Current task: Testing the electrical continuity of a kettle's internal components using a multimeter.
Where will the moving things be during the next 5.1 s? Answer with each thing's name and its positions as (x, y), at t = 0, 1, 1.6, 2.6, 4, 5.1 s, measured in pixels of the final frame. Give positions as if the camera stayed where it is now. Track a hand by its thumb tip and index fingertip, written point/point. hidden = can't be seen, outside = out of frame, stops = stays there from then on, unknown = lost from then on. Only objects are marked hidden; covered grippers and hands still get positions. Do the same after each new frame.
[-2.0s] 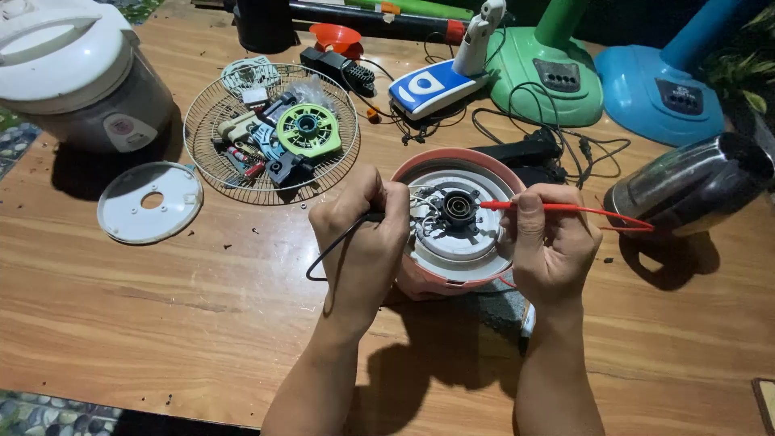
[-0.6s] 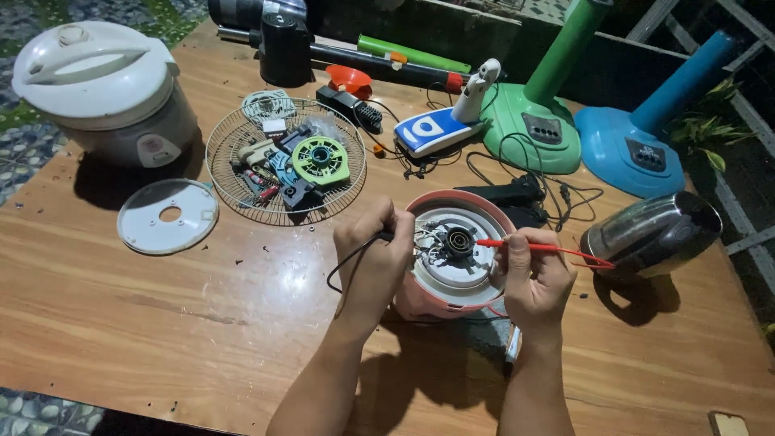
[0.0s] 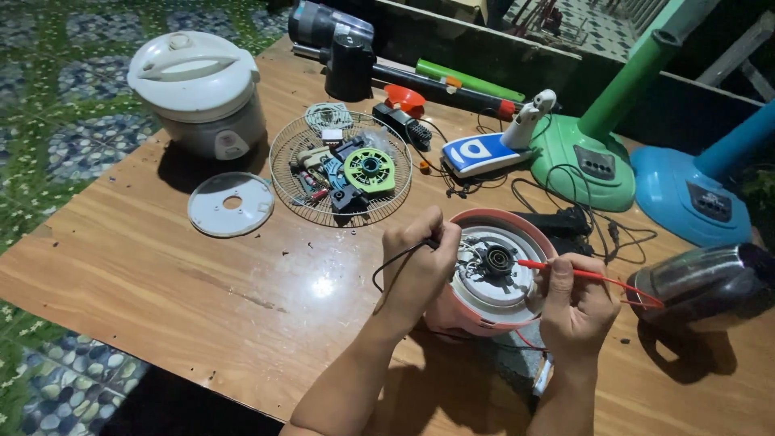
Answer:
red multimeter probe: (559, 269) (559, 269) (560, 270) (559, 271) (555, 286) (547, 292)
black multimeter probe: (431, 243) (434, 244) (435, 243) (431, 241) (466, 269) (443, 262)
pink electric kettle: (493, 271) (493, 272) (494, 270) (496, 269) (500, 280) (496, 289)
left hand: (445, 224)/(437, 248) (445, 226)/(437, 250) (447, 222)/(438, 248) (446, 220)/(434, 244) (491, 242)/(472, 269) (464, 236)/(450, 268)
right hand: (560, 263)/(556, 262) (559, 262)/(552, 265) (567, 259)/(552, 262) (562, 260)/(549, 263) (553, 276)/(542, 276) (541, 281)/(532, 287)

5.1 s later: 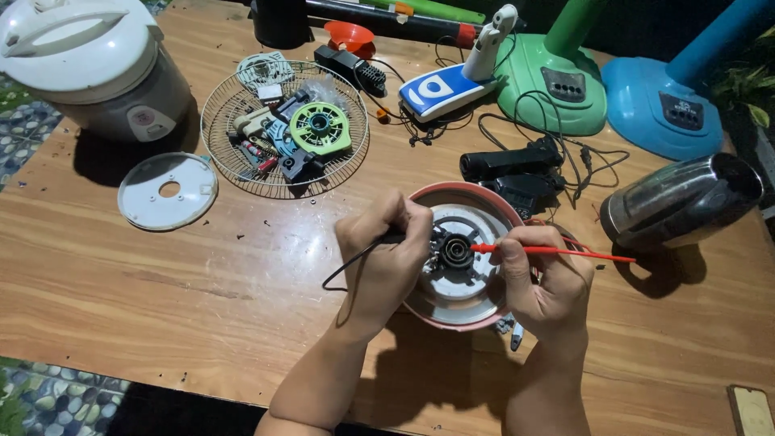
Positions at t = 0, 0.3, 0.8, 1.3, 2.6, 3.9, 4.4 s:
red multimeter probe: (513, 249) (511, 253) (514, 242) (519, 240) stops
black multimeter probe: (395, 237) (389, 231) (379, 220) (380, 214) stops
pink electric kettle: (458, 256) (453, 260) (456, 244) (457, 240) stops
left hand: (415, 203)/(403, 243) (415, 198)/(399, 236) (392, 194)/(380, 226) (392, 184)/(382, 218) stops
right hand: (506, 239)/(497, 245) (504, 243)/(496, 247) (511, 233)/(498, 235) (521, 228)/(510, 229) stops

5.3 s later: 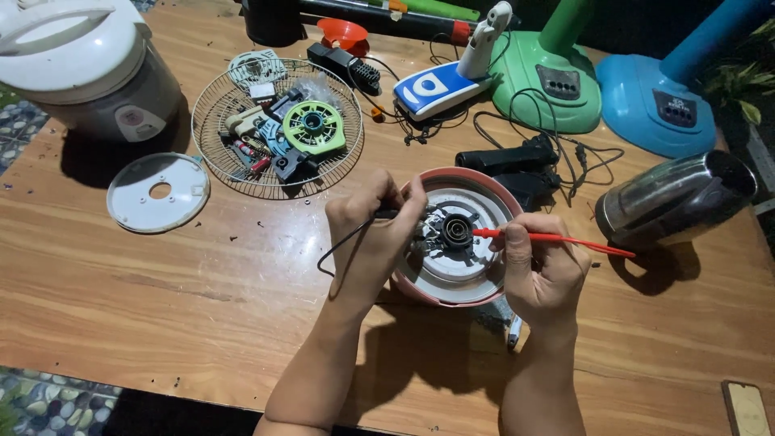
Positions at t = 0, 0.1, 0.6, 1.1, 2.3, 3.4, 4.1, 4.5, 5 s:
black multimeter probe: (389, 214) (389, 217) (390, 219) (381, 204) (370, 215) (374, 214) (375, 215) (379, 217) (389, 218)
left hand: (419, 180)/(402, 214) (414, 176)/(399, 222) (416, 170)/(397, 223) (376, 161)/(395, 197) (372, 183)/(366, 222) (375, 185)/(370, 222) (378, 189)/(376, 223) (384, 189)/(379, 225) (400, 180)/(394, 224)

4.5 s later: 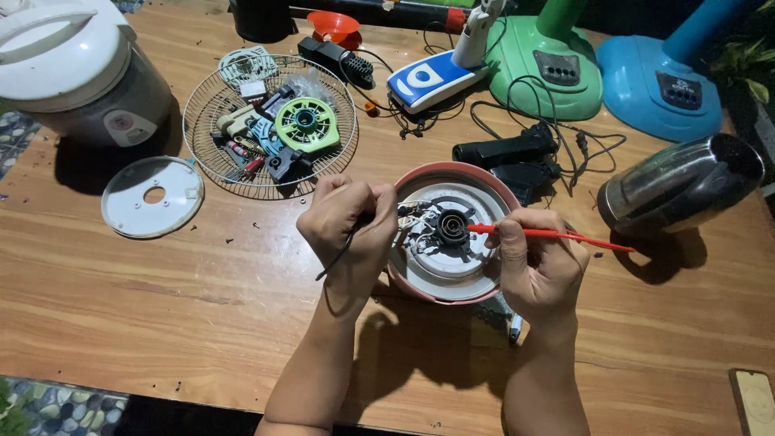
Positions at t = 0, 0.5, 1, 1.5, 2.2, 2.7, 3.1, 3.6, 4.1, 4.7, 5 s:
left hand: (372, 188)/(368, 226) (387, 179)/(383, 225) (382, 185)/(372, 229) (380, 185)/(372, 227) (379, 186)/(370, 229) (376, 187)/(371, 231) (374, 190)/(368, 230) stops

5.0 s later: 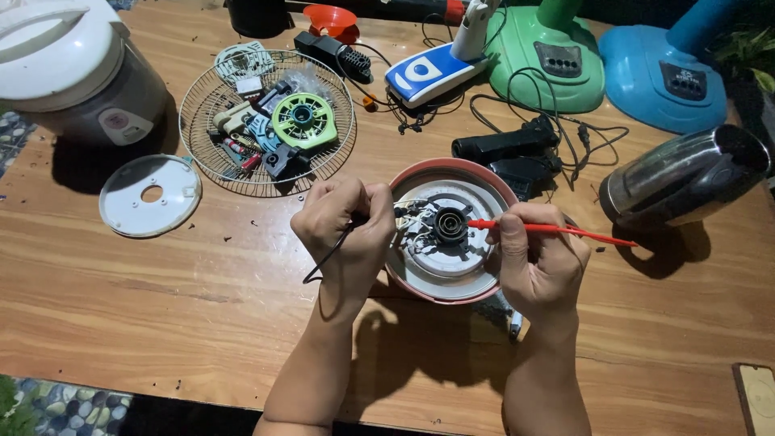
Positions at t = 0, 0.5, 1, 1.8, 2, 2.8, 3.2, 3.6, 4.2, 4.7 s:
red multimeter probe: (512, 226) (512, 226) (512, 227) (517, 231) (494, 246) (481, 253) (452, 255) (455, 248) (455, 253) (471, 249)
right hand: (515, 214)/(501, 217) (514, 214)/(501, 217) (515, 216)/(500, 217) (513, 219)/(500, 221) (482, 241)/(474, 239) (473, 245)/(471, 246) (436, 249)/(432, 249) (449, 244)/(445, 243) (448, 247)/(447, 247) (466, 240)/(461, 242)

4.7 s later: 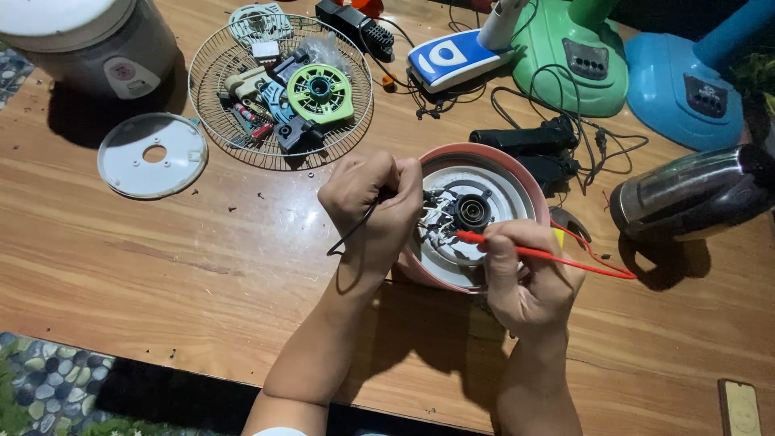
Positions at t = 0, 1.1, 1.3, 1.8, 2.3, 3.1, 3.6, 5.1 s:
red multimeter probe: (500, 245) (484, 243) (484, 243) (484, 244) (487, 244) stops
black multimeter probe: (385, 193) (389, 195) (392, 201) (403, 216) (402, 207) (397, 193) stops
left hand: (400, 159)/(386, 202) (404, 160)/(391, 204) (403, 164)/(393, 211) (409, 169)/(403, 220) (418, 166)/(406, 210) (412, 141)/(406, 201) (415, 146)/(403, 203) (409, 145)/(398, 203)
right hand: (496, 235)/(490, 236) (478, 234)/(472, 237) (477, 234)/(472, 237) (474, 236)/(470, 236) (479, 235)/(472, 236) (480, 230)/(474, 231) stops

